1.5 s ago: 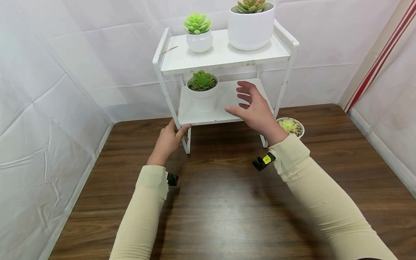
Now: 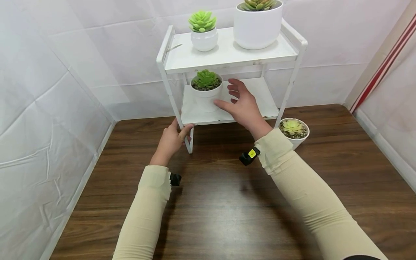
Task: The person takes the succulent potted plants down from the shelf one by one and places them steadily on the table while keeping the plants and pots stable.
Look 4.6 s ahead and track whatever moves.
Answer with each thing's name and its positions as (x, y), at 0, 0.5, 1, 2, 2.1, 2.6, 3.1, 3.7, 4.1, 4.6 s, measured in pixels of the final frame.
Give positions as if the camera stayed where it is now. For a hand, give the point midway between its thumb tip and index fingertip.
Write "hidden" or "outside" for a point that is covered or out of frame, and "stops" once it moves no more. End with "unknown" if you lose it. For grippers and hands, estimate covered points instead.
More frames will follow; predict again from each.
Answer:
green succulent in tapered white pot with pebbles: (207, 90) (207, 90) (208, 89) (208, 89) (208, 89) (212, 93) (217, 96) (225, 100) (230, 103) (240, 107)
right hand: (223, 92) (218, 90) (216, 88) (213, 88) (213, 89) (217, 91) (221, 94) (229, 98) (234, 100) (243, 104)

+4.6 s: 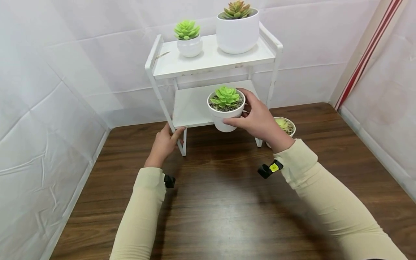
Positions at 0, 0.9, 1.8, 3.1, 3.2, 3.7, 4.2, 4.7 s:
green succulent in tapered white pot with pebbles: (226, 108) (238, 116) (249, 132) (269, 137) (271, 138) (277, 140) (284, 142) (287, 146)
right hand: (229, 105) (241, 115) (253, 130) (272, 135) (274, 136) (280, 138) (287, 140) (290, 144)

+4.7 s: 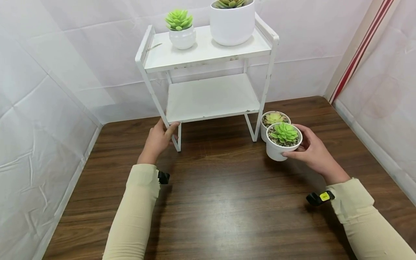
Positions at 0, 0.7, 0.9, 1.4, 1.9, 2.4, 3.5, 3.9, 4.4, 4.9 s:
green succulent in tapered white pot with pebbles: (283, 141) (285, 145) (285, 146) (284, 149) stops
right hand: (286, 139) (288, 144) (288, 145) (288, 147) (288, 149) (288, 150) (292, 148) (297, 140) (294, 131) (292, 125)

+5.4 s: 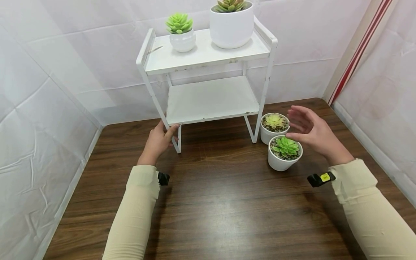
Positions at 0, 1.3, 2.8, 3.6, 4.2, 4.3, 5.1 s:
right hand: (287, 122) (274, 113) (256, 109) (256, 110) (256, 110) (256, 109) (253, 107)

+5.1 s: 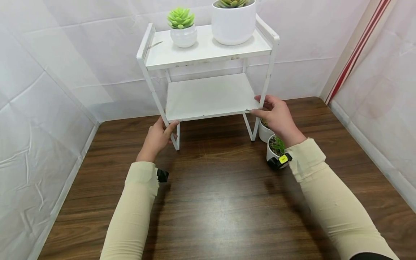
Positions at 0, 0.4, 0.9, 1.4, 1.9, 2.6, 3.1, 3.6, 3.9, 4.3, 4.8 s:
left hand: (179, 120) (180, 121) (179, 120) (179, 119) (176, 117) (158, 96) (153, 86) (144, 75) (141, 70) (135, 61) (130, 50)

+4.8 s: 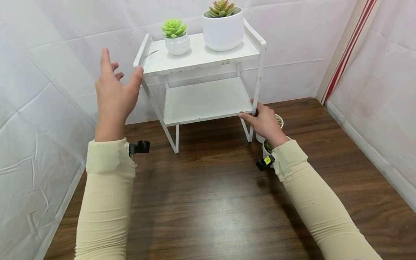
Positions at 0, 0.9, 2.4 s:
left hand: (127, 59) (132, 37) (164, 35)

